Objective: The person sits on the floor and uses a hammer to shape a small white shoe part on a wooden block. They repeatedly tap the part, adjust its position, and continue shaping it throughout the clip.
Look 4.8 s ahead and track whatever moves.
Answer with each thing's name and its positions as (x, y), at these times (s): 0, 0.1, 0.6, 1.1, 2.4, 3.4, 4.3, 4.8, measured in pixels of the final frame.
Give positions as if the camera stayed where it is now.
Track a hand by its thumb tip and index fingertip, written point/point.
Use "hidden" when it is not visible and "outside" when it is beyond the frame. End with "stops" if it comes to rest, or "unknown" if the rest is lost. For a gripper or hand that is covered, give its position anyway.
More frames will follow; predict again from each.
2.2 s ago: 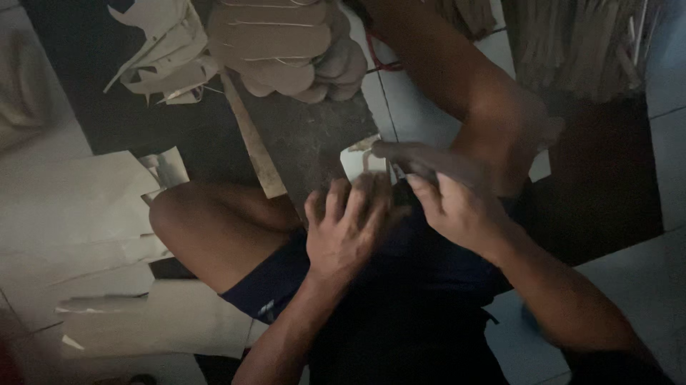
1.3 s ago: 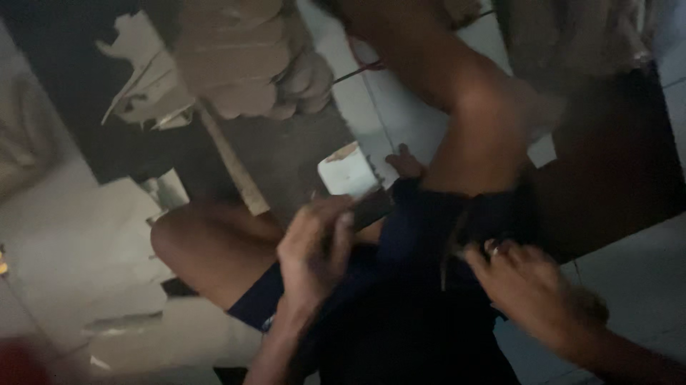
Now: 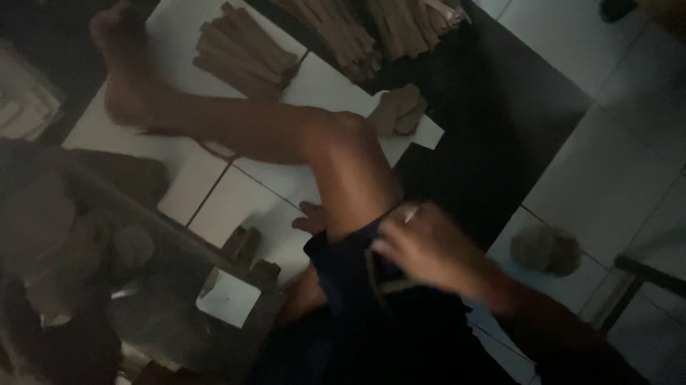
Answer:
white and tan oval shoe part: hidden hidden hidden hidden (228, 255) (276, 235) (278, 238) (290, 254)
left hand: (202, 319)/(200, 302) (195, 315)/(191, 298) (83, 243)/(76, 225) (31, 180)/(16, 156) (247, 288)/(226, 265) (273, 272)/(265, 254) (267, 267)/(264, 249) (261, 270)/(261, 263)
right hand: (384, 250)/(391, 240) (370, 283)/(372, 264) (379, 272)/(376, 254) (364, 278)/(356, 260) (257, 263)/(236, 254) (268, 226)/(272, 219) (268, 216)/(270, 202) (285, 242)/(292, 232)

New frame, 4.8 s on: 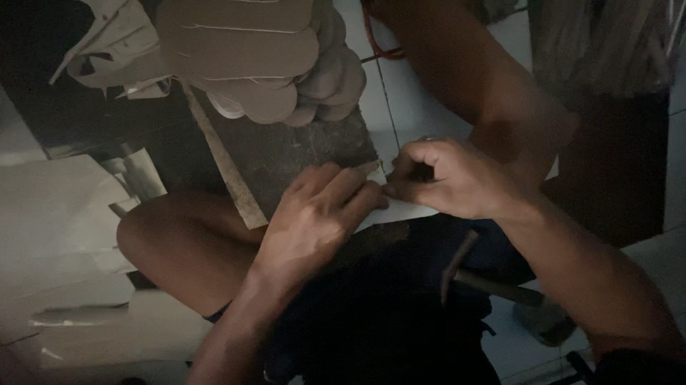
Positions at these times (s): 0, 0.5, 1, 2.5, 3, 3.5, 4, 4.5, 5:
white and tan oval shoe part: (397, 207) (405, 211) (410, 213) (409, 216) (406, 221) (404, 224) (398, 226) (393, 229) (391, 230)

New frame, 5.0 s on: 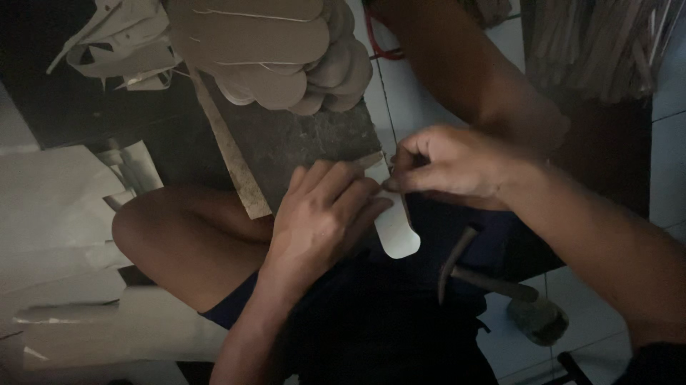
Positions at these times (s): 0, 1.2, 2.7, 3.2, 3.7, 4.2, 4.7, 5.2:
white and tan oval shoe part: (393, 225) (385, 226) (373, 224) (379, 214) (386, 209) stops
left hand: (382, 205)/(372, 189) (380, 200)/(371, 188) (380, 207)/(372, 191) (376, 208)/(374, 195) (373, 213)/(380, 197) (367, 218)/(378, 205) (379, 212)/(380, 195) (373, 218)/(389, 196)
right hand: (388, 187)/(394, 186) (393, 189)/(399, 186) (391, 190)/(395, 188) (393, 190)/(399, 190) (388, 191)/(398, 190) (395, 196)/(412, 190) (387, 175)/(389, 181) (392, 164)/(391, 172)

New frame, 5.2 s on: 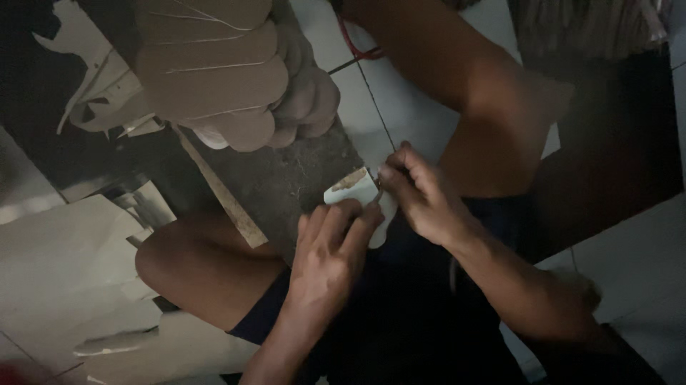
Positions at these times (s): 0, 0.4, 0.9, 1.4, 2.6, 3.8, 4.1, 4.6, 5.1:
hammer: (454, 273) (454, 273) (466, 266) (425, 283) (412, 229) (412, 226) (454, 253) (487, 281) (487, 281)
white and tan oval shoe part: (382, 217) (387, 207) (364, 214) (360, 208) (366, 204) (355, 200) (368, 211) (387, 209) (391, 211)
left hand: (367, 230)/(378, 209) (369, 227)/(382, 202) (349, 250)/(352, 222) (358, 242)/(358, 229) (360, 238)/(361, 223) (370, 235)/(359, 211) (367, 246)/(364, 218) (371, 225)/(354, 207) (373, 213)/(359, 198)
right hand: (383, 173)/(384, 180) (385, 156)/(385, 166) (473, 282)/(478, 249) (422, 236)/(424, 199) (412, 213)/(414, 198) (400, 225)/(398, 204) (473, 260)/(472, 225) (420, 215)/(416, 190) (382, 196)/(385, 194)

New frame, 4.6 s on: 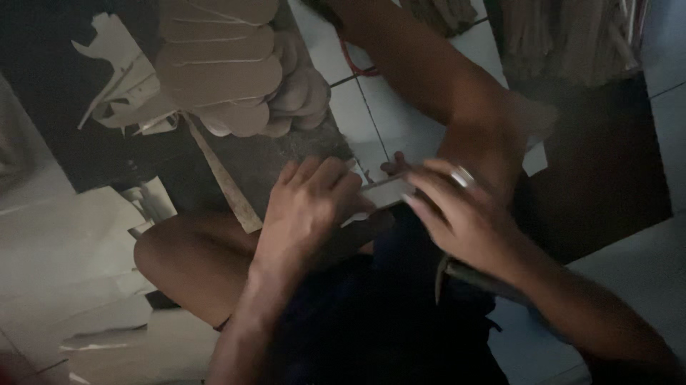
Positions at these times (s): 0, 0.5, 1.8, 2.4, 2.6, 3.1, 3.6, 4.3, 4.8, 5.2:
white and tan oval shoe part: (382, 196) (385, 200) (391, 204) (393, 206) (392, 204) (393, 207) (393, 213) (387, 218) stops
left hand: (366, 209)/(351, 191) (368, 199)/(356, 185) (369, 195)/(354, 185) (369, 194)/(354, 184) (368, 192)/(353, 183) (369, 192)/(355, 185) (367, 199)/(355, 187) (364, 200)/(354, 192) stops
right hand: (412, 204)/(409, 181) (378, 187)/(381, 187) (387, 189)/(389, 187) (380, 185)/(382, 186) (374, 180)/(379, 182) (382, 185)/(383, 184) (390, 192)/(394, 186) (387, 193)/(393, 189) (390, 192)/(394, 187) (378, 188)/(388, 186)

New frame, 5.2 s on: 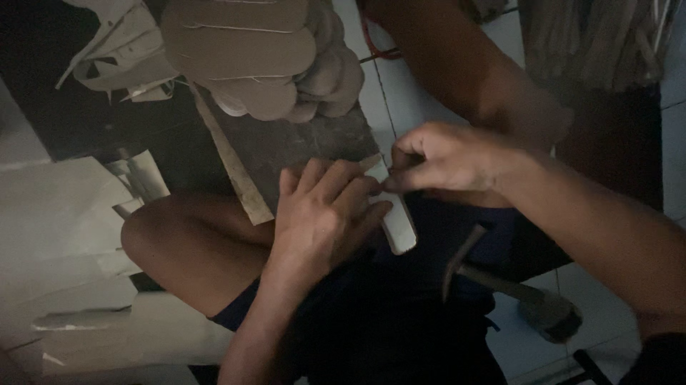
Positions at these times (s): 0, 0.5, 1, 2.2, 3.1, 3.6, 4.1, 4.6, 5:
white and tan oval shoe part: (397, 221) (393, 222) (391, 224) (381, 226) (383, 218) (387, 213) (389, 213) stops
left hand: (383, 207)/(368, 188) (382, 207)/(371, 187) (383, 206)/(370, 194) (384, 205)/(373, 194) (382, 209)/(372, 197) (379, 211)/(374, 199) (374, 223)/(374, 204) (370, 224)/(378, 208) (368, 225)/(380, 206)

